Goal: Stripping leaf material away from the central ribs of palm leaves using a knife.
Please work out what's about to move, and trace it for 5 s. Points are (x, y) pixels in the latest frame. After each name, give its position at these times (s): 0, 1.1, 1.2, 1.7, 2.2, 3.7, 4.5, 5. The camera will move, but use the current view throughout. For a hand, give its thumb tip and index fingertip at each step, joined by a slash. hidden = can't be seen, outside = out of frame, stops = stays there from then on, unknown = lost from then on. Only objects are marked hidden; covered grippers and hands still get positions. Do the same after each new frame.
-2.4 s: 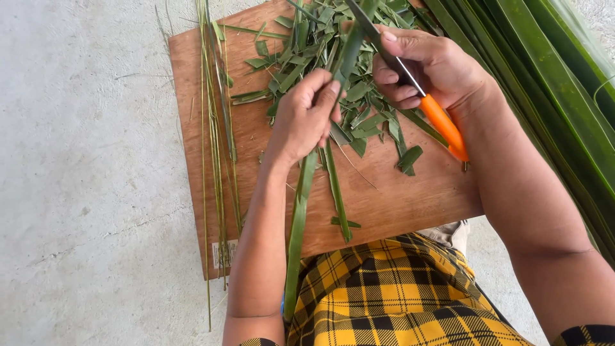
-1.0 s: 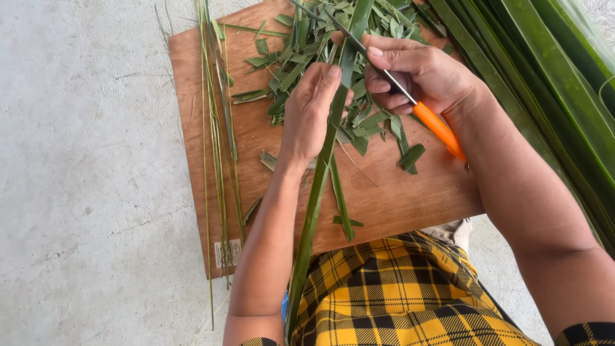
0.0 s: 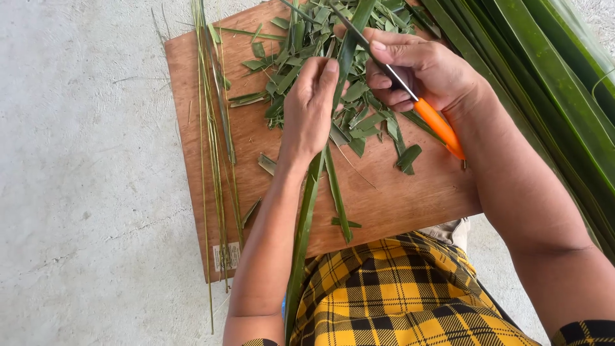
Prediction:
orange-handled knife: (407, 90) (400, 99) (398, 100) (396, 99) (399, 98) (386, 99) (392, 98) (376, 75)
left hand: (334, 61)/(342, 73) (336, 54)/(347, 70) (335, 56)/(347, 71) (332, 63)/(346, 74) (344, 61)/(352, 71) (336, 69)/(348, 78) (336, 66)/(343, 87) (337, 71)/(345, 87)
right hand: (377, 47)/(343, 35) (366, 60)/(338, 51) (361, 65)/(335, 57) (360, 59)/(352, 73) (365, 59)/(350, 63) (348, 75)/(330, 68) (356, 68)/(354, 84) (348, 71)/(333, 43)

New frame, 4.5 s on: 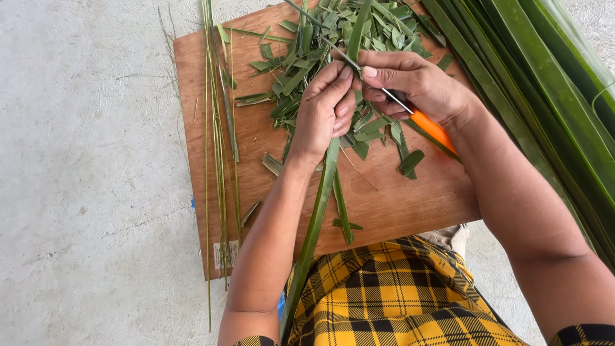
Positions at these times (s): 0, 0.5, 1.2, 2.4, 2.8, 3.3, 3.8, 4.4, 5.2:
orange-handled knife: (401, 104) (385, 81) (424, 63) (450, 42) (422, 63) (379, 101) (380, 98) (381, 99) (398, 90)
long green palm leaf: (329, 168) (331, 170) (319, 167) (252, 168) (296, 165) (321, 171) (318, 173) (330, 172) (329, 172)
left hand: (346, 70)/(352, 91) (346, 75)/(354, 91) (348, 86)/(352, 102) (218, 64)/(225, 93) (301, 58)/(315, 74) (324, 66)/(335, 90) (323, 68)/(325, 88) (326, 72)/(333, 97) (351, 78)/(363, 76)
right hand: (367, 73)/(363, 88) (358, 75)/(344, 47) (390, 17)/(396, 37) outside/(437, 1) (394, 12)/(397, 35) (343, 81)/(322, 63) (347, 80)/(333, 83) (348, 85)/(334, 87) (365, 73)/(345, 37)

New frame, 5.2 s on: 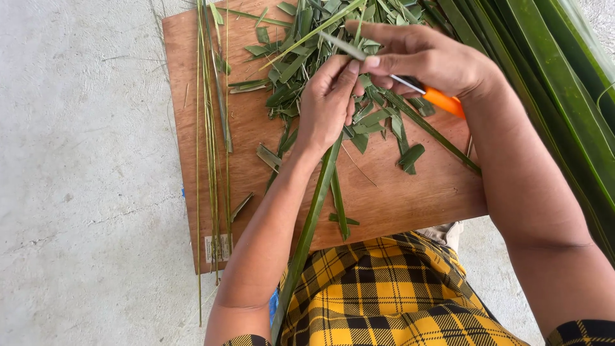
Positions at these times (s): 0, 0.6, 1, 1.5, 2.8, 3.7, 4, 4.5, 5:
orange-handled knife: (404, 82) (401, 73) (387, 88) (391, 84) (391, 88) (398, 87) (393, 87) (387, 85) (394, 75)
long green palm leaf: (329, 165) (328, 168) (326, 165) (333, 167) (332, 167) (332, 168) (329, 168) (321, 167) (316, 166)
left hand: (355, 67)/(367, 66) (361, 71)/(364, 63) (334, 64)/(346, 75) (338, 61)/(347, 83) (334, 59)/(348, 83) (340, 56)/(355, 74) (337, 59)/(352, 73) (332, 55)/(343, 77) (340, 63)/(344, 84)
right hand: (370, 63)/(350, 23) (367, 55)/(359, 44) (358, 78)/(335, 45) (360, 68)/(337, 53) (360, 73)/(333, 55) (364, 63)/(332, 45) (359, 65)/(333, 50) (354, 70)/(333, 44) (364, 63)/(346, 18)

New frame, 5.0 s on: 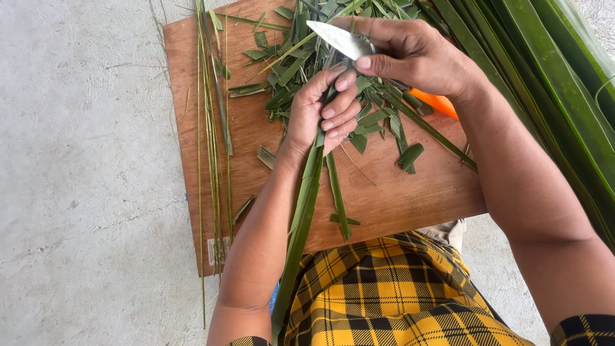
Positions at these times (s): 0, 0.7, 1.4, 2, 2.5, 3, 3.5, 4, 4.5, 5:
orange-handled knife: (388, 77) (396, 89) (412, 73) (410, 72) (393, 87) (382, 91) (368, 78) (370, 75) (394, 67) (405, 74)
long green palm leaf: (313, 168) (328, 169) (335, 166) (330, 163) (323, 166) (322, 167) (319, 167) (323, 166) stops
left hand: (335, 66)/(339, 87) (336, 63)/(349, 81) (353, 69)/(369, 83) (354, 68)/(369, 65) (330, 63)/(341, 78) (330, 67)/(334, 91) (326, 63)/(323, 87) (327, 68)/(326, 88) (337, 66)/(336, 92) (337, 65)/(352, 81)
right hand: (358, 66)/(340, 22) (364, 62)/(350, 81) (377, 41)/(350, 14) (381, 41)/(357, 37) (363, 73)/(335, 56) (352, 80)/(326, 70) (345, 78)/(333, 46) (342, 79)/(330, 36) (357, 46)/(351, 7) (371, 54)/(353, 17)

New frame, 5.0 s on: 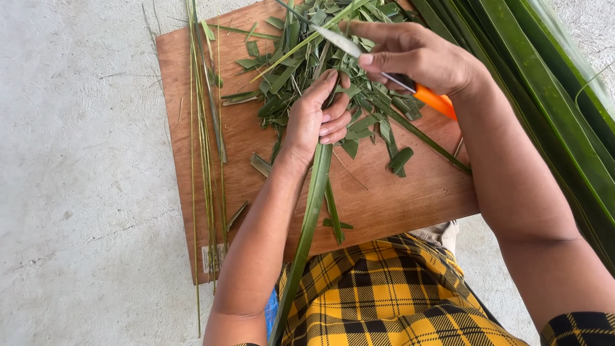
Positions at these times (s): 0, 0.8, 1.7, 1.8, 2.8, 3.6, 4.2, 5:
orange-handled knife: (396, 80) (390, 78) (452, 42) (472, 34) (397, 87) (387, 95) (386, 66) (388, 93)
long green palm leaf: (320, 171) (319, 172) (313, 171) (305, 168) (313, 174) (301, 175) (313, 174) (318, 170)
left hand: (329, 72)/(345, 88) (338, 74)/(346, 97) (334, 77)/(339, 98) (320, 70)/(326, 92) (329, 67)/(348, 75) (328, 72)/(334, 93) (337, 70)/(341, 92) (323, 65)/(337, 86)
right hand: (363, 61)/(344, 26) (351, 57)/(341, 32) outside/(437, 2) outside (364, 42)/(358, 57) (357, 74)/(331, 74) (357, 50)/(351, 11) (354, 67)/(335, 70)

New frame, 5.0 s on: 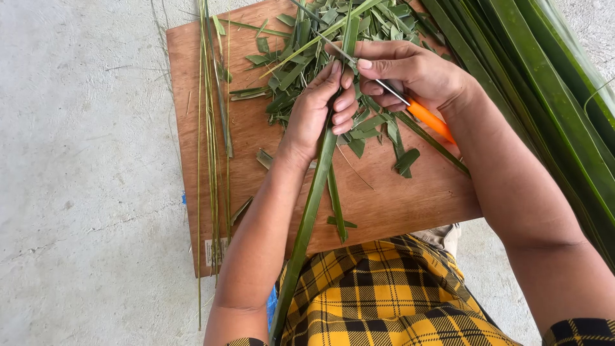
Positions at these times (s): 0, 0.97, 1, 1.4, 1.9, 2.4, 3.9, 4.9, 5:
orange-handled knife: (396, 94) (377, 100) (375, 100) (416, 78) (390, 95) (394, 95) (421, 62) (434, 70) (419, 86)
left hand: (333, 64)/(346, 86) (323, 68)/(320, 93) (323, 68)/(320, 93) (332, 75)/(330, 99) (333, 69)/(345, 100) (341, 64)/(358, 74) (348, 76)/(356, 89) (348, 74)/(355, 89) (354, 75)/(362, 89)
right hand: (363, 67)/(344, 69) (344, 74)/(326, 72) (343, 76)/(326, 69) (379, 53)/(357, 26) (357, 79)/(340, 81) (362, 75)/(336, 62) (387, 33)/outside (403, 15)/(393, 25) (385, 40)/(360, 33)

